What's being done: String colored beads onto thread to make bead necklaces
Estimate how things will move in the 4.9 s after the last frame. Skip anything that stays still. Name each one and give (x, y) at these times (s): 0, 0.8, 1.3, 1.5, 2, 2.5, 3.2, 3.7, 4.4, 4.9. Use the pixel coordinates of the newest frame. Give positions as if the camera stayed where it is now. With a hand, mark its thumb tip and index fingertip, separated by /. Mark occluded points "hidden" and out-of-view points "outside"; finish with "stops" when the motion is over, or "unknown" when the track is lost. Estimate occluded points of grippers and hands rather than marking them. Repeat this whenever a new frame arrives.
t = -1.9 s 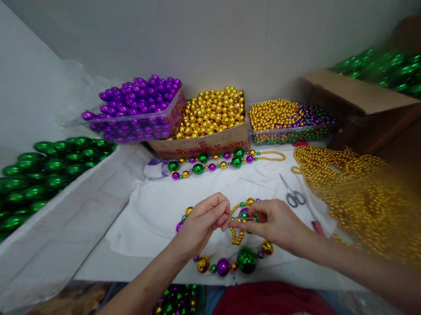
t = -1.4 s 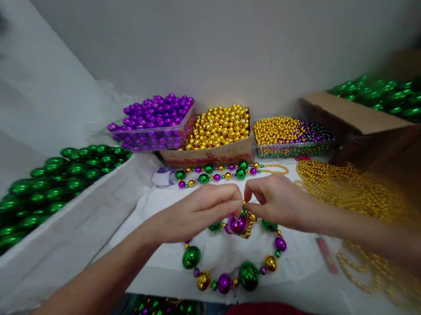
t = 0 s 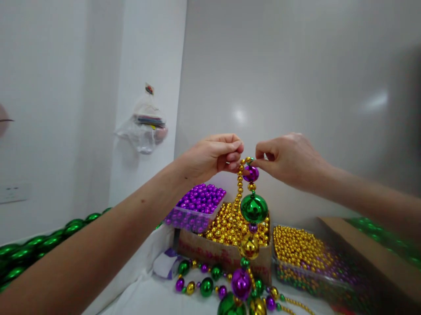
purple, green and gold bead necklace: (247, 241) outside outside outside outside outside outside outside outside outside
left hand: (244, 151)/(240, 154) (261, 288)/(256, 305) (257, 293)/(251, 304) (267, 310)/outside (259, 295)/(256, 304) outside outside outside outside outside
right hand: (255, 162)/(261, 165) outside outside outside outside outside outside outside outside outside

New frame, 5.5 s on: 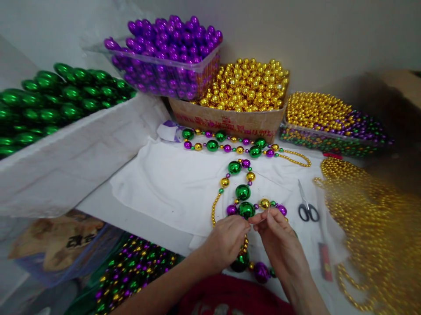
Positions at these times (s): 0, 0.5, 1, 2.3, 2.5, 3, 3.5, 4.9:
purple, green and gold bead necklace: (247, 214) (246, 217) (247, 218) (259, 207) (260, 207) (262, 210) (263, 207) (269, 208)
left hand: (247, 231)/(248, 238) (232, 219)/(234, 230) (229, 225)/(225, 234) (280, 227)/(278, 224) (282, 227)/(276, 227) (284, 214)/(278, 220) (281, 213)/(277, 219) (292, 232)/(299, 235)
right hand: (268, 216)/(263, 217) (275, 213)/(272, 218) (264, 230)/(265, 234) (290, 208)/(285, 213) (287, 207)/(284, 211) (280, 221)/(277, 214) (276, 225)/(273, 227) (306, 236)/(303, 237)

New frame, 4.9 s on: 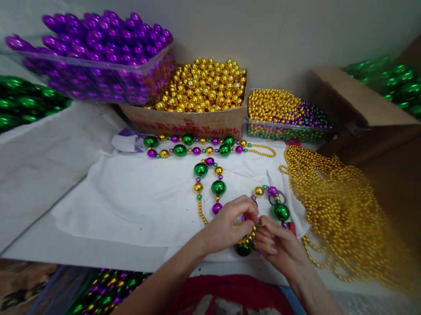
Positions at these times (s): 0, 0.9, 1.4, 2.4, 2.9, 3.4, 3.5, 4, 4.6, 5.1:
purple, green and gold bead necklace: (234, 206) (238, 206) (237, 206) (237, 206) (241, 205) stops
left hand: (254, 224)/(259, 225) (255, 221)/(256, 224) (253, 206)/(253, 215) (240, 198)/(252, 213) (263, 231)/(265, 226) (248, 203)/(261, 202) (260, 219)/(264, 203) (267, 228)/(260, 228) (269, 220)/(261, 223) (259, 214)/(251, 216)
right hand: (266, 224)/(265, 225) (263, 222)/(265, 229) (263, 227)/(267, 233) (266, 229)/(269, 236) (272, 228)/(274, 234) (273, 225)/(275, 229) (272, 224)/(274, 228) (264, 224)/(265, 232) (267, 230)/(266, 237) (256, 220)/(254, 220)

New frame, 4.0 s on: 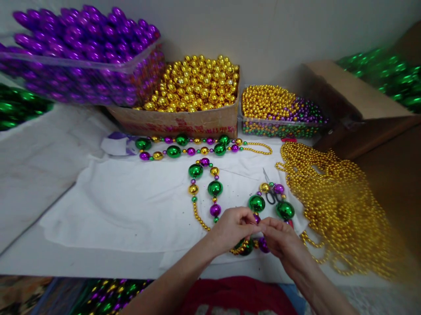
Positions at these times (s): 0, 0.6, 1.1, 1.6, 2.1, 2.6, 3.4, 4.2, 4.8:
left hand: (264, 229)/(257, 228) (265, 221)/(258, 224) (255, 215)/(247, 217) (249, 212)/(250, 218) (251, 212)/(249, 215) (249, 214)/(247, 219) (223, 217)/(217, 230) (223, 222)/(217, 235) (238, 212)/(236, 216)
right hand: (261, 224)/(262, 232) (264, 230)/(264, 237) (253, 220)/(251, 221) (251, 225)/(248, 230) (258, 215)/(252, 206) (262, 216)/(261, 218) (267, 229)/(277, 241) (267, 231)/(278, 244) (264, 218)/(270, 228)

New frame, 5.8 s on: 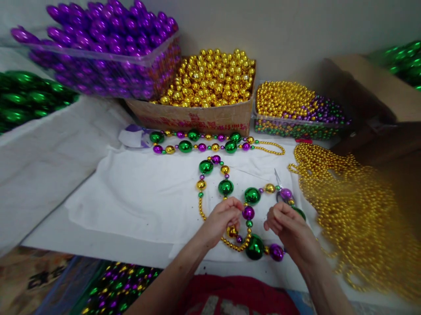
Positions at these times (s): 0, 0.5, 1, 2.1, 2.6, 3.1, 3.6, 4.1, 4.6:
purple, green and gold bead necklace: (242, 205) (242, 205) (241, 204) (243, 204) (244, 205) (241, 207) (241, 208) (234, 218) (233, 219)
left hand: (242, 214)/(242, 211) (256, 208)/(252, 217) (250, 211)/(253, 206) (245, 219)/(251, 221) (226, 213)/(229, 217) (229, 211)/(224, 218) (232, 213)/(225, 223) (240, 194)/(247, 196) (234, 185)/(241, 172)
right hand: (275, 210)/(278, 221) (266, 209)/(267, 201) (253, 217)/(250, 218) (255, 219)/(254, 223) (276, 236)/(275, 244) (272, 224)/(276, 234) (274, 226)/(279, 238) (243, 215)/(249, 232) (246, 178)/(249, 195)

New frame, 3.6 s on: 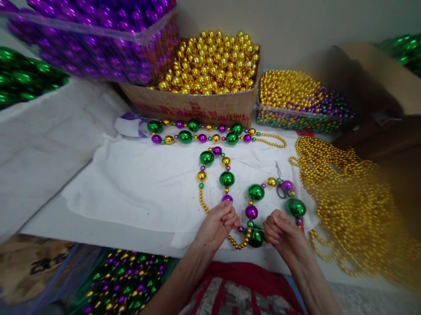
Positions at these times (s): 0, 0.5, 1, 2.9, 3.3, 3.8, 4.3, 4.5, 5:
purple, green and gold bead necklace: (243, 199) (241, 206) (240, 207) hidden (235, 208) (230, 209) (231, 214) stops
black-handled scissors: (281, 182) (281, 182) (281, 182) (281, 182) (281, 182) (282, 181) (319, 199) (344, 290) (322, 288)
left hand: (234, 204)/(227, 213) (248, 182)/(254, 185) (240, 174)/(247, 161) unknown
right hand: (276, 217)/(280, 227) (250, 203)/(256, 220) (256, 165)/(258, 184) unknown

